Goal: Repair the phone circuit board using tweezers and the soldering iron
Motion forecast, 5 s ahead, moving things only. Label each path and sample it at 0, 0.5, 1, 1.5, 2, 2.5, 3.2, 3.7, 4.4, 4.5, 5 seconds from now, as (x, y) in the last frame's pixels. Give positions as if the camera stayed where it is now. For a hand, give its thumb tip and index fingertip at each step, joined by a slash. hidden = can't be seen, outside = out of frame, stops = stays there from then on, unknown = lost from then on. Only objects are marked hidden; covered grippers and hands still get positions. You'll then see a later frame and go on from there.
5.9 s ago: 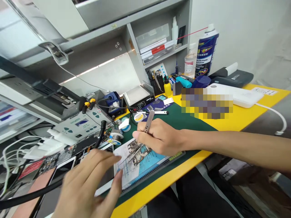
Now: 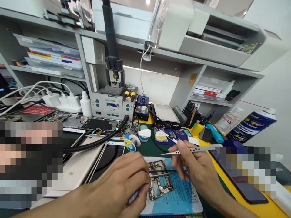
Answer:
metal tweezers with perforated handle: (192, 150) (184, 154) (186, 162) (184, 162) (191, 164) (186, 167) (182, 170) (180, 175) (184, 167) (186, 168) (188, 175)
pointed steel tweezers: (152, 174) (149, 176) (150, 174) (150, 172) (152, 174) (150, 160) (147, 167) (149, 172) (150, 170) (149, 169) (144, 170)
phone circuit board: (159, 180) (159, 180) (159, 180) (159, 180) (159, 180) (159, 180) (159, 180) (159, 180) (158, 175) stops
left hand: (145, 182)/(152, 187) (150, 192)/(151, 181) (150, 183)/(152, 175) (143, 178)/(151, 182) (140, 178)/(146, 177) (140, 156)/(140, 163) (144, 168)/(144, 169) (143, 169)/(140, 183) (152, 187)/(156, 168) (151, 185)/(157, 164) (150, 184)/(158, 179)
right hand: (175, 142)/(169, 153) (166, 143)/(166, 163) (172, 153)/(170, 168) (168, 154)/(167, 169) (173, 155)/(170, 165) (165, 166)/(161, 158) (166, 166)/(163, 167) (167, 164)/(163, 166) (167, 156)/(164, 158) (165, 155)/(165, 160) (162, 165)/(166, 172)

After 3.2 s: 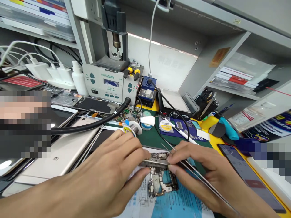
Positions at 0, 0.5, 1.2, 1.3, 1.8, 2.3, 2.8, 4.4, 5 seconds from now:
metal tweezers with perforated handle: (198, 175) (193, 180) (204, 174) (206, 175) (206, 184) (211, 188) (211, 194) (209, 202) (210, 205)
pointed steel tweezers: (149, 163) (151, 169) (152, 167) (152, 166) (145, 167) (149, 167) (148, 168) (150, 169) (150, 170)
left hand: (145, 164)/(146, 165) (144, 166)/(138, 181) (153, 189)/(160, 165) (152, 186)/(162, 161) (151, 186)/(162, 180) (152, 187)/(160, 185) (150, 189)/(164, 184) (152, 193)/(150, 191) (153, 194)/(160, 186)
right hand: (174, 165)/(170, 167) (175, 162)/(170, 165) (177, 154)/(173, 155) (174, 152)/(174, 158) (169, 163)/(173, 173) (178, 158)/(177, 187) (175, 164)/(177, 189) (176, 170)/(176, 191) (174, 171)/(174, 191)

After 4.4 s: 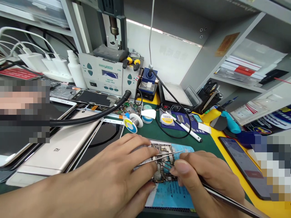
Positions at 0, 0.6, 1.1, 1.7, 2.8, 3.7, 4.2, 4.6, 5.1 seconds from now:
metal tweezers with perforated handle: (211, 191) (212, 194) (210, 196) (209, 196) (206, 200) stops
left hand: (154, 182)/(152, 180) (154, 183)/(162, 175) (156, 182)/(164, 175) (155, 183)/(162, 174) (156, 185)/(160, 178) (157, 185)/(164, 174) (156, 187)/(162, 174) (155, 184)/(164, 173) (156, 184)/(165, 173)
right hand: (178, 161)/(178, 180) (175, 161)/(175, 180) (177, 163)/(177, 183) (176, 163)/(171, 176) (177, 167)/(184, 195) (177, 168)/(183, 195) (177, 168)/(178, 189) (176, 166)/(176, 188) (177, 167)/(175, 186)

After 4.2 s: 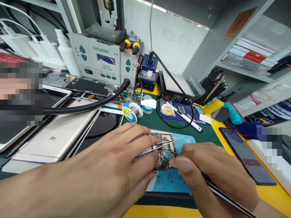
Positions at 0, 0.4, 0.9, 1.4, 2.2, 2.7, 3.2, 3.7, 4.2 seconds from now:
metal tweezers with perforated handle: (211, 187) (210, 185) (211, 185) (209, 184) (208, 184) stops
right hand: (179, 155)/(179, 176) (178, 154)/(177, 175) (179, 154)/(176, 173) (177, 155)/(178, 176) (176, 156)/(174, 172) (177, 156)/(179, 176) (177, 161)/(185, 180) (175, 160)/(186, 180) (174, 162)/(187, 180)

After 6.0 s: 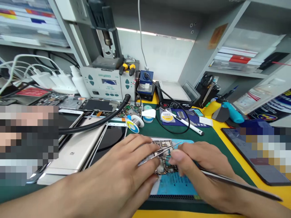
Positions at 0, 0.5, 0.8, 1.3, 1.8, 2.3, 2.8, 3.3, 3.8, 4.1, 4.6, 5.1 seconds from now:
metal tweezers with perforated handle: (216, 176) (221, 163) (220, 165) (209, 160) (205, 159) (205, 159) (206, 161) (205, 162) (207, 164) (207, 165) (209, 169) (209, 170)
pointed steel tweezers: (155, 155) (157, 153) (156, 154) (153, 157) (152, 159) (152, 160) (150, 162) stops
left hand: (156, 174)/(160, 168) (156, 173)/(161, 167) (156, 171)/(158, 166) (168, 195)/(170, 172) (155, 175)/(160, 170) (157, 176)/(155, 173) (158, 179)/(160, 172) (156, 180)/(164, 174) (156, 178)/(160, 175) (156, 179)/(162, 175) (155, 179)/(159, 178) (157, 179)/(157, 179)
right hand: (175, 152)/(189, 178) (178, 141)/(182, 165) (187, 137)/(187, 168) (176, 138)/(181, 163) (173, 139)/(179, 164) (172, 140)/(180, 165) (171, 141)/(180, 166) (171, 142)/(179, 166) (171, 143)/(179, 168) (172, 144)/(179, 169) (173, 148)/(180, 172) (173, 148)/(178, 172)

